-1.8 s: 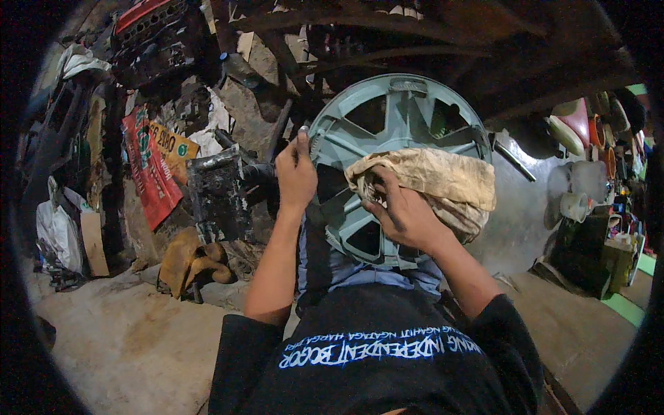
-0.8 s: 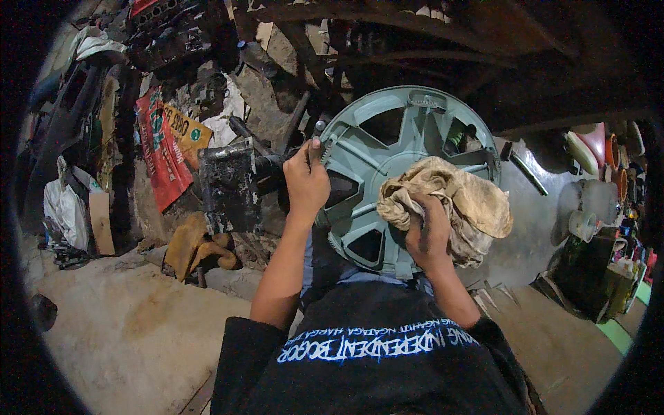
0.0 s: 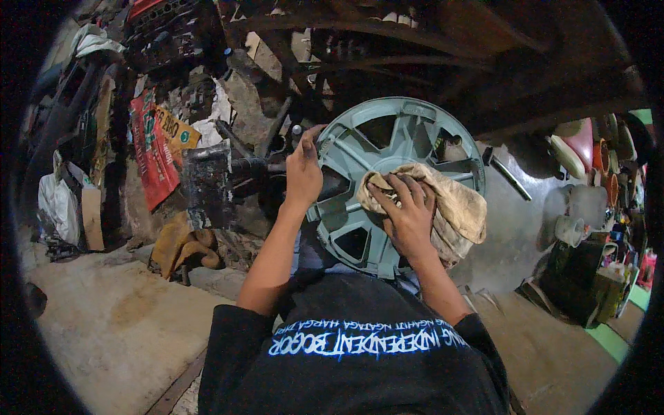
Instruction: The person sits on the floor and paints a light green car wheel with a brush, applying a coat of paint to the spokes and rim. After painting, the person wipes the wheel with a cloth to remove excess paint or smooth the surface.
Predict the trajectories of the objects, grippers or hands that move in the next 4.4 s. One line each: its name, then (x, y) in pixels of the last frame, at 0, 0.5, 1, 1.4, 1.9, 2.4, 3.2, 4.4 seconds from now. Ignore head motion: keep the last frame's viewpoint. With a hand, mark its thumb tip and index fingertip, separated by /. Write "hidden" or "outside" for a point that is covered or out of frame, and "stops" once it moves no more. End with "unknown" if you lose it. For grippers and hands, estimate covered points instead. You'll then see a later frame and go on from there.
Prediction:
light green spoked wheel cover: (397, 183) (405, 195) (402, 196) (395, 200) (394, 201) (394, 200) (389, 200) (385, 199)
stained beige cloth: (438, 207) (451, 211) (436, 210) (435, 216) (436, 218) (438, 222) (444, 223) (447, 214)
left hand: (324, 138)/(324, 131) (321, 167)/(329, 148) (313, 173)/(319, 156) (314, 171)/(319, 154) (309, 171)/(318, 160) (309, 171)/(315, 155) (306, 172)/(312, 156) (323, 170)/(309, 154)
right hand: (393, 217)/(375, 184) (396, 199)/(395, 174) (353, 174)/(348, 149) (358, 196)/(347, 176) (366, 201)/(355, 182) (360, 199)/(349, 178) (385, 202)/(383, 179) (384, 185)/(384, 164)

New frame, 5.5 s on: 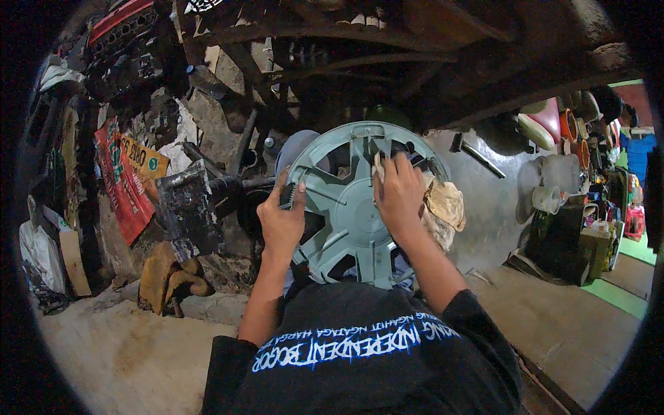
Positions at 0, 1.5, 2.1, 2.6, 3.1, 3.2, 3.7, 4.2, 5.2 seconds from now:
light green spoked wheel cover: (364, 205) (363, 203) (364, 201) (388, 206) (367, 220) (369, 222) (363, 223) (353, 211) (349, 196)
stained beige cloth: (436, 205) (438, 203) (439, 203) (441, 202) (441, 226) (441, 232) (434, 232) (450, 187) (427, 173)
left hand: (303, 186)/(287, 170) (302, 168)/(284, 162) (343, 106)/(337, 103) (346, 113)/(334, 107) (325, 123)/(316, 117) (323, 125)/(315, 118) (332, 119)/(323, 117) (317, 134)/(314, 138) (290, 149)/(281, 141)
right hand: (378, 176)/(386, 163) (380, 160)/(381, 130) (387, 154)/(397, 128) (388, 142)/(397, 120) (407, 148)/(413, 131) (404, 156)/(414, 137) (382, 163)/(388, 150) (486, 176)/(478, 165) (411, 146)/(422, 114)

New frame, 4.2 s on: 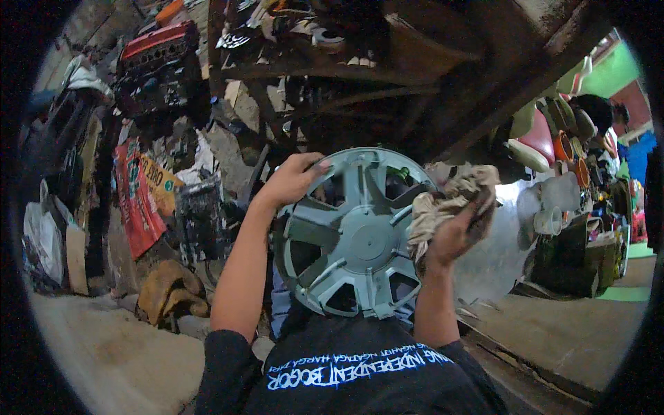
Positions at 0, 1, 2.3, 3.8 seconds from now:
stained beige cloth: (448, 205) (427, 195) (412, 199) (485, 188)
left hand: (329, 163)/(326, 169) (305, 178)/(296, 171) (314, 182)/(304, 174) (301, 176)/(293, 175)
right hand: (479, 192)/(472, 184) (412, 172)/(420, 142) (403, 168)/(401, 158) (503, 186)/(512, 178)

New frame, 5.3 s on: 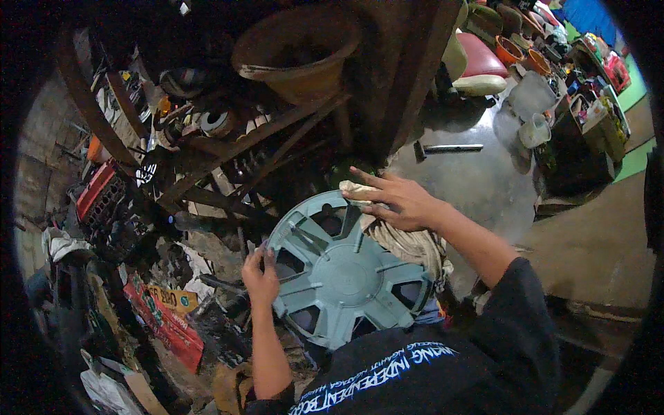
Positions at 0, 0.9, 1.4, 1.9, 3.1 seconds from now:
right hand: (369, 212)/(350, 195) (381, 213)/(366, 197) (381, 222)/(369, 203) (379, 226)/(372, 204) (400, 211)/(388, 192)

